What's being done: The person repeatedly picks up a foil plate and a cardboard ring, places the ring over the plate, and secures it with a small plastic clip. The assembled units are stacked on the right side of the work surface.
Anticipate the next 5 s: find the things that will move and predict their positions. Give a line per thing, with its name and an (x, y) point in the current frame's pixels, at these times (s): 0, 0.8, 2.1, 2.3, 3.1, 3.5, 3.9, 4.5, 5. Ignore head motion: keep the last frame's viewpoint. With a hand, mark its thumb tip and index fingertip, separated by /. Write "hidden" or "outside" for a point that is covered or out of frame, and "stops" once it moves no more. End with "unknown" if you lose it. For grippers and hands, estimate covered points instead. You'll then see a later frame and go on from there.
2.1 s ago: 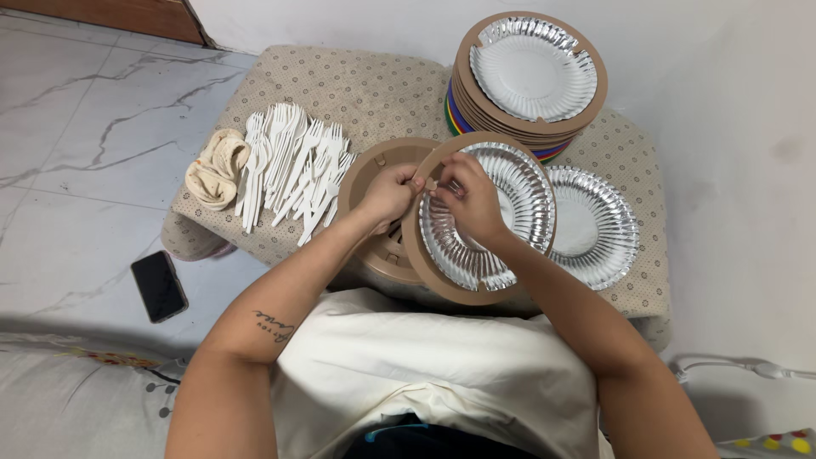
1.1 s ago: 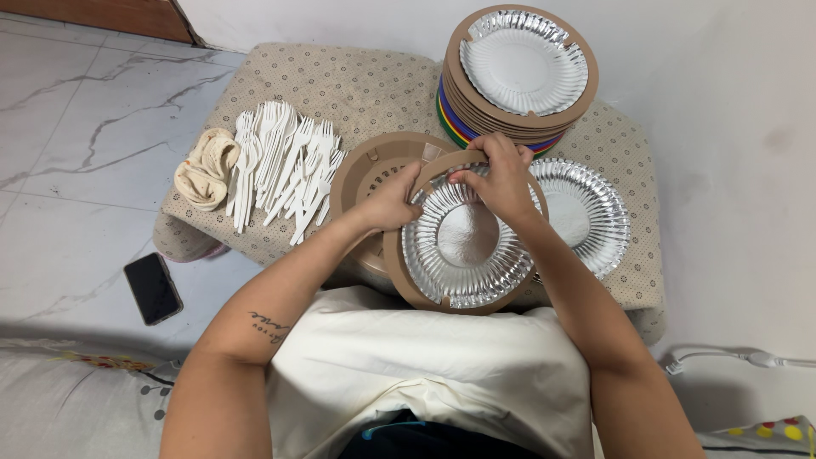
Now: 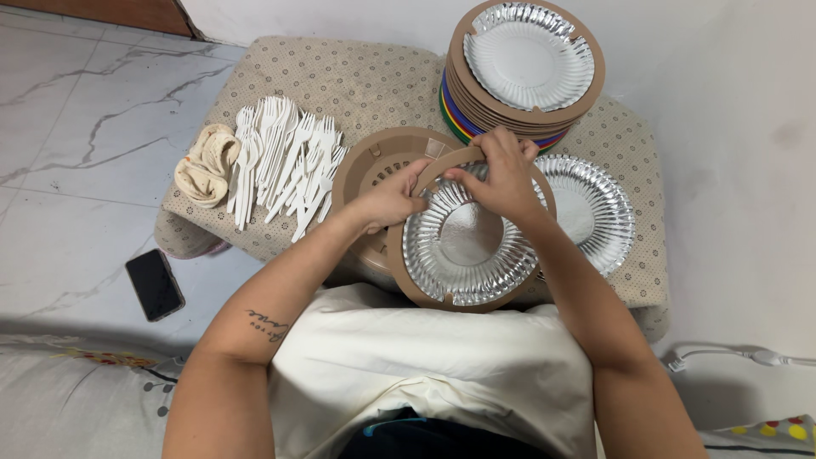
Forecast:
brown plastic plate holder: (471, 229) (464, 233) (457, 243) (456, 229) (466, 226) (474, 231) (475, 234) (480, 235) (476, 173)
silver foil plate: (471, 235) (464, 238) (454, 248) (460, 233) (465, 230) (473, 239) (475, 242) (482, 243) (474, 179)
left hand: (427, 207)/(446, 171) (423, 208)/(450, 171) (457, 182)/(460, 181) (446, 165)/(454, 169) (434, 159)/(443, 159) (433, 159)/(444, 161) (450, 174)/(443, 151) (450, 186)/(460, 151) (411, 142)/(406, 108)
right hand: (444, 180)/(472, 148) (437, 187)/(462, 152) (469, 195)/(477, 169) (460, 179)/(477, 152) (453, 186)/(459, 180) (454, 176)/(455, 165) (459, 177)/(456, 154) (467, 172)/(462, 148) (532, 145)/(554, 116)

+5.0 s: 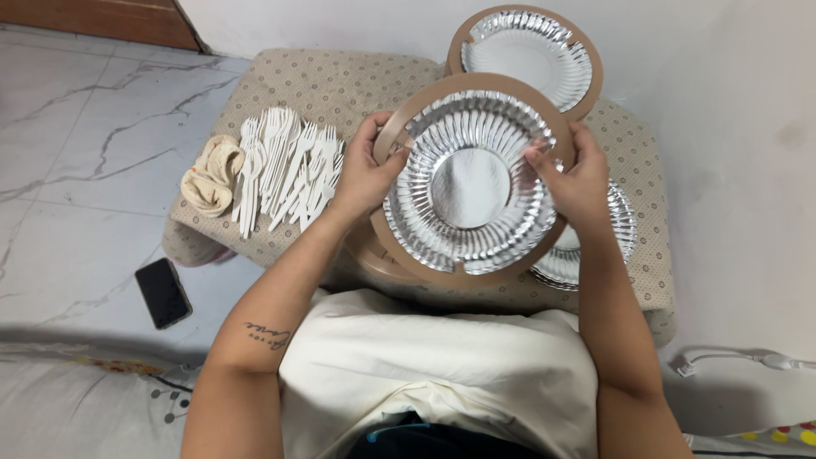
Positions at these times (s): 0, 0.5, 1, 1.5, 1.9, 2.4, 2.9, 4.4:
brown plastic plate holder: (472, 181) (465, 170) (431, 129) (528, 68) (519, 64) stops
silver foil plate: (471, 186) (462, 176) (429, 130) (528, 62) (514, 64) stops
brown plastic plate holder: (395, 242) (395, 242) (395, 242) (395, 242) (406, 213) (413, 226) (419, 238) (486, 157)
silver foil plate: (573, 240) (573, 240) (573, 240) (573, 240) (573, 240) (604, 219) (479, 219) (483, 155)
left hand: (409, 151)/(404, 119) (403, 153)/(398, 132) (375, 133)/(360, 121) (383, 190)/(359, 154) (352, 199)/(344, 191) (378, 160)/(364, 142) (381, 158)/(385, 147) (402, 161)/(418, 162)
right hand: (529, 152)/(549, 123) (537, 158)/(548, 127) (524, 164)/(519, 150) (558, 124)/(584, 114) (609, 187)/(636, 175) (660, 203)/(673, 193) (535, 177)/(537, 161) (550, 169)/(560, 167)

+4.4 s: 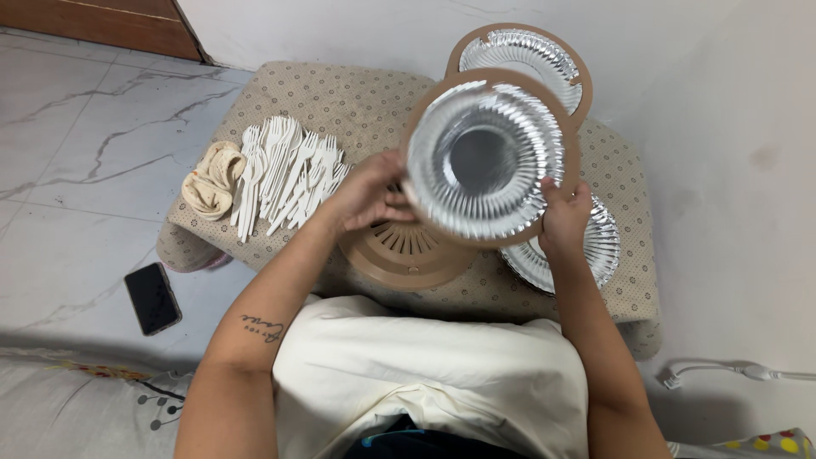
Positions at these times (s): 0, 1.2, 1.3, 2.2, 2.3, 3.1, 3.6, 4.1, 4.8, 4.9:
brown plastic plate holder: (490, 158) (477, 138) (478, 141) (478, 180) (478, 180) (472, 222) (466, 226) (463, 237) (468, 204) (491, 169)
silver foil plate: (485, 158) (479, 146) (482, 148) (494, 191) (494, 192) (474, 233) (467, 234) (463, 243) (468, 210) (492, 175)
left hand: (404, 165)/(418, 167) (407, 173)/(408, 161) (407, 165)/(413, 164) (419, 181)/(426, 175) (420, 183)/(427, 178) (423, 170)/(435, 167) (429, 189)/(426, 165) (438, 208)/(432, 168) (423, 170)/(411, 127) (393, 154)/(403, 151)
right hand: (544, 178)/(554, 176) (522, 185)/(537, 172) (518, 185)/(534, 175) (431, 234)/(437, 187) (430, 234)/(450, 180) (502, 177)/(542, 136) (511, 179)/(525, 158) (506, 177)/(522, 161) (541, 177)/(547, 164) (569, 168)/(579, 158)

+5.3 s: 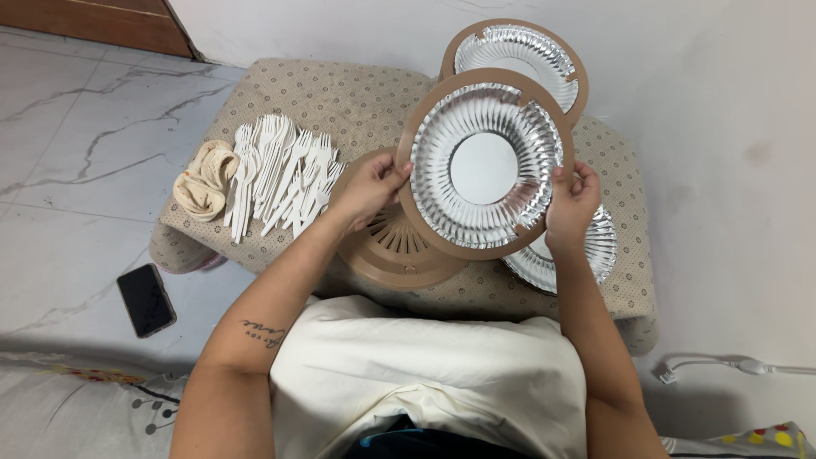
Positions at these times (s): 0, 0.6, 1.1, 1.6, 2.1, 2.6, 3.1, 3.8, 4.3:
brown plastic plate holder: (485, 164) (481, 201) (489, 221) (492, 227) (493, 229) (491, 234) (500, 228) (510, 228) (469, 246)
silver foil plate: (485, 168) (486, 200) (493, 221) (495, 228) (496, 231) (493, 234) (502, 228) (512, 229) (467, 253)
left hand: (413, 167)/(415, 175) (425, 179)/(420, 181) (427, 184)/(432, 183) (434, 189)/(441, 188) (437, 192)/(444, 197) (435, 196)/(442, 200) (435, 193)/(442, 197) (439, 195)/(443, 198) (446, 212)/(450, 190)
right hand: (555, 169)/(564, 163) (430, 206)/(428, 174) (436, 217)/(446, 192) (433, 223)/(449, 199) (436, 227)/(451, 205) (448, 229)/(449, 211) (446, 219)/(453, 210) (444, 207)/(453, 176) (458, 200)/(467, 177)

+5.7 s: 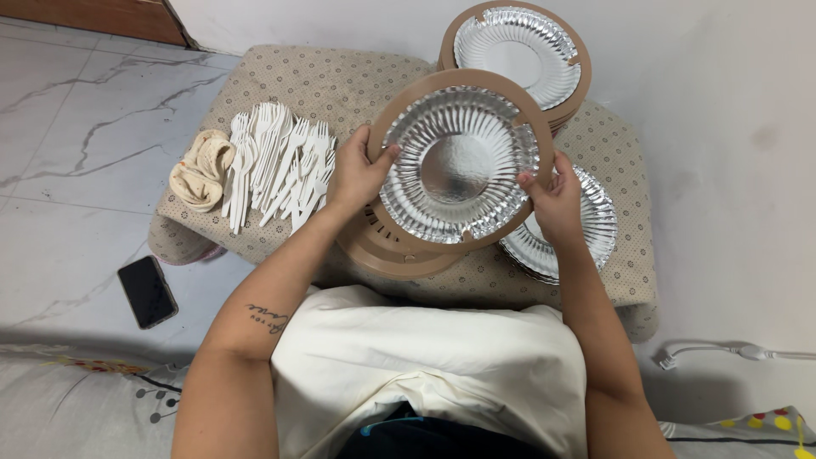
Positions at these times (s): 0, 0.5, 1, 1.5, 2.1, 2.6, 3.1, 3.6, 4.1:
brown plastic plate holder: (460, 162) (446, 134) (444, 132) (526, 68) stops
silver foil plate: (458, 168) (443, 142) (444, 135) (526, 65) stops
brown plastic plate holder: (395, 217) (395, 217) (395, 217) (395, 217) (403, 201) (422, 199) (417, 192) (431, 194) (430, 191)
silver foil plate: (557, 222) (557, 222) (557, 222) (557, 222) (557, 222) (557, 222) (595, 206) (470, 184) (457, 184)
left hand: (398, 148)/(385, 146) (374, 135)/(372, 129) (373, 126)/(374, 127) (376, 184)/(351, 149) (349, 183)/(337, 166) (365, 148)/(365, 150) (362, 140)/(366, 146) stops
right hand: (518, 173)/(534, 149) (516, 177)/(519, 156) (528, 171)/(525, 160) (560, 119)/(566, 112) (588, 197)/(614, 187) (624, 201)/(641, 194) (661, 206)/(678, 199) (536, 171)/(542, 164) (522, 175)/(528, 167)

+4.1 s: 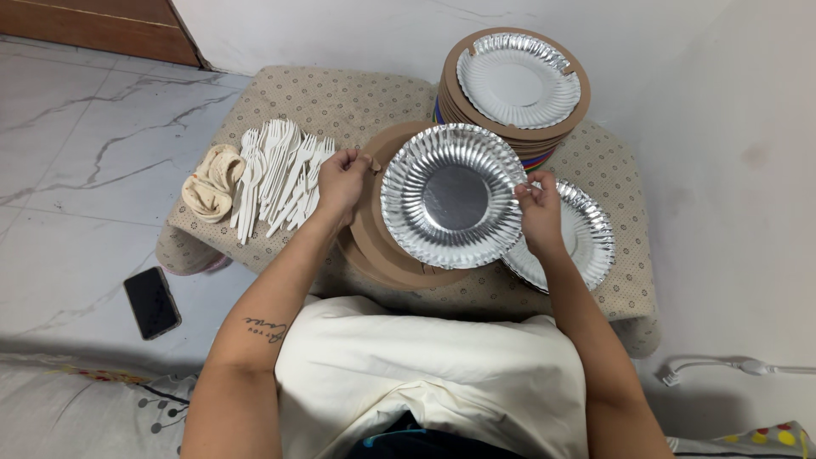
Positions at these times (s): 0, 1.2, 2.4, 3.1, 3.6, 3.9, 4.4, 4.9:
brown plastic plate holder: (422, 201) (443, 201) (441, 202) (458, 176) (455, 189) (457, 190) (459, 187) (503, 147)
silver foil plate: (454, 196) (446, 204) (444, 205) (459, 180) (452, 195) (453, 195) (457, 192) (501, 152)
left hand: (367, 155)/(371, 158) (392, 170)/(390, 152) (388, 161)/(385, 166) (398, 171)/(391, 158) (396, 163)/(394, 152) (396, 162)/(383, 160) (397, 164)/(385, 162) (427, 195)/(435, 184)
right hand: (519, 188)/(525, 180) (497, 193)/(518, 180) (506, 191)/(514, 185) (519, 187)/(531, 185) (518, 184)/(523, 181) (518, 184)/(524, 187) (527, 181)/(525, 190) (570, 178)/(565, 183)

